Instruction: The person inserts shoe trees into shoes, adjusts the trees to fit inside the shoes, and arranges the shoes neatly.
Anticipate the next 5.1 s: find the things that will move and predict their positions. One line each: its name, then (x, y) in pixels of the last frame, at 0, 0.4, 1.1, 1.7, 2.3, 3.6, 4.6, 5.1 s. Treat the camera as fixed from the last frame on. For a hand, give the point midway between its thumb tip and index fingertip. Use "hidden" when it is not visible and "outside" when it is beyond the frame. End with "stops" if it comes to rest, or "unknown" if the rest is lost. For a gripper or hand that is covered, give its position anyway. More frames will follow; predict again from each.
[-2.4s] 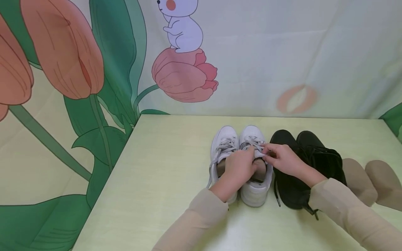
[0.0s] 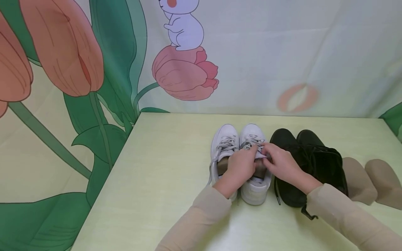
left hand: (246, 151) (247, 149) (246, 150) (245, 149) (236, 153) (235, 157) stops
right hand: (252, 154) (252, 155) (252, 155) (250, 154) (244, 151) (242, 150) (249, 148) (248, 150)

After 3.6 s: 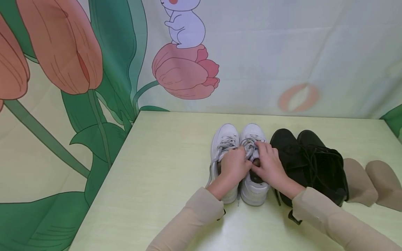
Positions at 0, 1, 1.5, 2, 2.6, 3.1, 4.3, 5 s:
left hand: (236, 157) (237, 156) (238, 157) (237, 156) (236, 158) (236, 157) (243, 154) (255, 163)
right hand: (243, 150) (250, 148) (249, 150) (248, 149) (244, 150) (244, 150) (255, 151) (271, 149)

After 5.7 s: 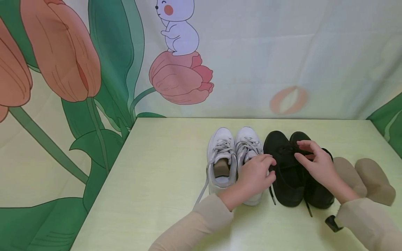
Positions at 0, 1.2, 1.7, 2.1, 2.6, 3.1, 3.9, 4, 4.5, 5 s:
left hand: (261, 163) (268, 159) (276, 159) (278, 160) (280, 159) unknown
right hand: (281, 145) (308, 144) (320, 148) (324, 153) (324, 157) (326, 161) (326, 163) (325, 163) (322, 166) (321, 167)

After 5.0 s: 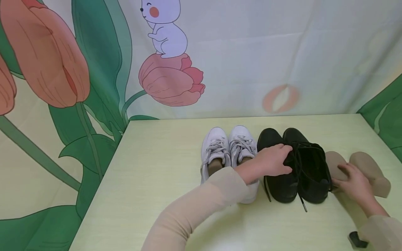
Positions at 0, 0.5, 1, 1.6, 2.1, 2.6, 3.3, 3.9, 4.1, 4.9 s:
left hand: (278, 155) (276, 153) (275, 154) (271, 153) (269, 156) (268, 156) (267, 152) (268, 146) stops

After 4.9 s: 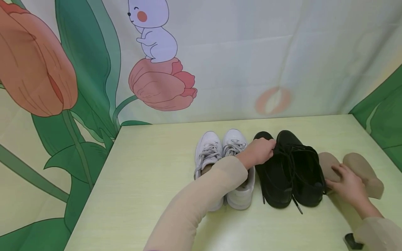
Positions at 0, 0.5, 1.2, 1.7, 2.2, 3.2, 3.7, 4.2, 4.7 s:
brown shoe tree: (332, 172) (334, 165) (335, 160) (332, 158) (322, 161) (299, 177) (290, 177) (287, 174) (283, 174)
right hand: (310, 166) (314, 160) (316, 155) (313, 154) (304, 156) (285, 170) (276, 170) (274, 167) (270, 166)

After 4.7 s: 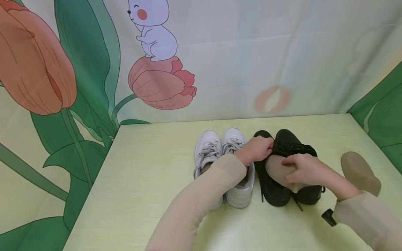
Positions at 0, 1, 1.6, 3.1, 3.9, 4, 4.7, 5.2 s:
brown shoe tree: (283, 172) (278, 170) (274, 171) (275, 169) (274, 167) stops
right hand: (269, 165) (264, 162) (261, 162) stops

